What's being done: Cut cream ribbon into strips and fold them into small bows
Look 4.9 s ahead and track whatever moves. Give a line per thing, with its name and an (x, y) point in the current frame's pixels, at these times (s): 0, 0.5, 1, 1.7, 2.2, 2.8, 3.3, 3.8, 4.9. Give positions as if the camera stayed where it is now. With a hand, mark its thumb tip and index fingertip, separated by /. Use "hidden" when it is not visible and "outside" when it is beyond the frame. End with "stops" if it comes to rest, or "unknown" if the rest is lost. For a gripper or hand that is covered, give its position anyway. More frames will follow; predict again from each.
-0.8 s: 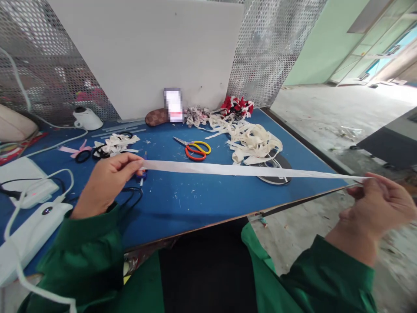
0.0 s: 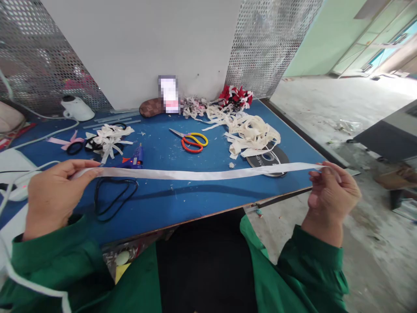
cream satin ribbon strip: (205, 176) (199, 182) (197, 182) (192, 159) (182, 121) (187, 121) (192, 113) (164, 94) (172, 114)
left hand: (101, 170)/(97, 167) (95, 176)/(91, 173) (95, 173)/(92, 168) (197, 147)/(199, 156) (188, 95)/(185, 112) (184, 102)/(190, 114) (187, 108)/(196, 116) (159, 86)/(153, 50) (175, 103)/(159, 65)
right hand: (320, 169)/(325, 163) (301, 168)/(303, 162) (303, 170)/(304, 164) (238, 90)/(232, 85) (198, 117)/(176, 76) (206, 105)/(202, 85) (197, 92)/(190, 95) (181, 101)/(181, 109) (187, 115)/(175, 112)

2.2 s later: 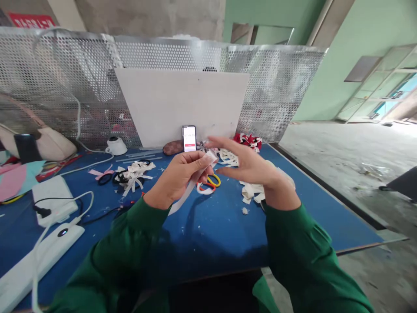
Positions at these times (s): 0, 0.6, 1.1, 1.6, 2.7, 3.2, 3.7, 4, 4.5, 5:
cream satin ribbon strip: (203, 167) (204, 162) (208, 157) (188, 142) (193, 157) (196, 163) (201, 169) (202, 171) (202, 177) (201, 177)
left hand: (214, 157)/(210, 167) (210, 159)/(213, 166) (212, 165)/(218, 170) (194, 149)/(192, 124) (202, 158)/(192, 128) (203, 170)/(198, 138) (209, 176)/(213, 149) (209, 175)/(214, 155) (210, 180)/(210, 182) (213, 181)/(216, 174)
right hand: (219, 169)/(205, 141) (224, 155)/(221, 140) (218, 148)/(212, 148) (206, 155)/(205, 159) (210, 166)/(201, 164) (208, 171)/(201, 168) (209, 165)/(202, 168) (209, 164)/(204, 166) (212, 164)/(205, 154) (212, 155)/(203, 159)

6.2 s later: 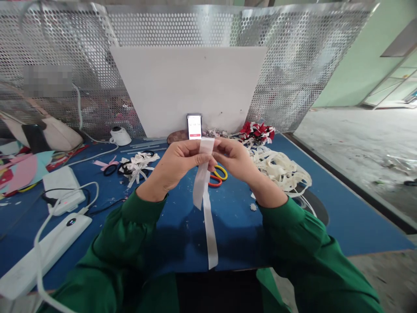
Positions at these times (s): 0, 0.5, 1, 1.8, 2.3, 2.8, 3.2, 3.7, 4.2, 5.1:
cream satin ribbon strip: (205, 165) (197, 149) (201, 159) (210, 163) (210, 163) (223, 160) (220, 165) (211, 165) (207, 160) (195, 143)
left hand: (215, 156)/(220, 143) (194, 141)/(185, 110) (201, 157)/(200, 123) (214, 167)/(219, 142) (215, 164)/(220, 145) (218, 184)/(230, 174) (217, 193)/(234, 175) (214, 179)/(228, 154) (212, 172)/(224, 144) (203, 149)/(203, 119)
right hand: (206, 154)/(209, 155) (202, 154)/(201, 140) (206, 157)/(199, 152) (214, 150)/(208, 154) (216, 151)/(209, 155) (220, 141)/(222, 148) (216, 140)/(221, 149) (207, 170)/(209, 175) (219, 168)/(210, 150) (204, 150)/(203, 155)

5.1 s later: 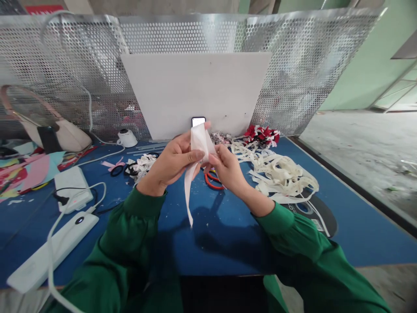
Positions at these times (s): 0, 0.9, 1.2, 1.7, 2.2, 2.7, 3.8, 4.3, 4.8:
cream satin ribbon strip: (200, 146) (201, 147) (206, 151) (207, 155) (214, 154) (211, 161) (216, 151) (199, 143) (200, 144)
left hand: (209, 152)/(209, 123) (207, 148)/(207, 127) (214, 158)/(215, 131) (216, 160)/(215, 135) (216, 170)/(219, 144) (219, 177)/(228, 152) (222, 165)/(224, 133) (208, 147)/(196, 113) (207, 148)/(202, 120)
right hand: (209, 153)/(208, 157) (210, 154)/(209, 165) (212, 154)/(213, 168) (213, 157)/(213, 165) (230, 168)/(231, 168) (227, 163)/(210, 145) (220, 147)/(221, 157) (208, 154)/(213, 158) (221, 154)/(223, 156)

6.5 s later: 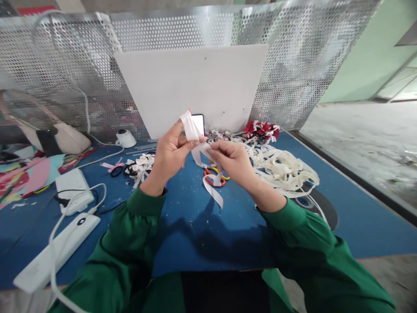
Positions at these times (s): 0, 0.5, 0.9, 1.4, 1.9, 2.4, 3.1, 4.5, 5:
cream satin ribbon strip: (195, 139) (204, 142) (206, 145) (219, 143) (221, 159) (213, 163) (213, 158) (196, 138) (203, 142)
left hand: (202, 141)/(191, 113) (208, 153)/(205, 124) (207, 157)/(208, 128) (214, 162)/(214, 143) (219, 180)/(229, 163) (215, 173)/(224, 154) (213, 170)/(224, 151) (200, 143)/(193, 115) (204, 154)/(206, 127)
right hand: (207, 151)/(205, 154) (211, 147)/(208, 153) (210, 148)/(209, 156) (237, 136)/(226, 133) (248, 123)/(241, 117) (228, 158)/(219, 145) (228, 139)/(221, 138) (205, 152)/(202, 156) (212, 147)/(208, 152)

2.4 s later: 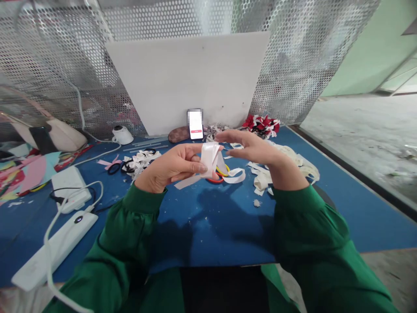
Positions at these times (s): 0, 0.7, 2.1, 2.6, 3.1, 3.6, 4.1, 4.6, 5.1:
cream satin ribbon strip: (210, 159) (211, 154) (192, 133) (200, 137) (202, 140) (205, 137) (208, 165) (206, 158) (205, 152)
left hand: (212, 170)/(222, 150) (210, 167)/(222, 147) (196, 138)/(188, 109) (201, 150)/(203, 121) unknown
right hand: (226, 154)/(217, 141) (225, 134)/(219, 133) (201, 148)/(199, 153) (209, 143)/(205, 148) (214, 144)/(208, 143) (209, 153)/(202, 145) (204, 160)/(203, 156) (209, 153)/(207, 145) (213, 144)/(219, 143)

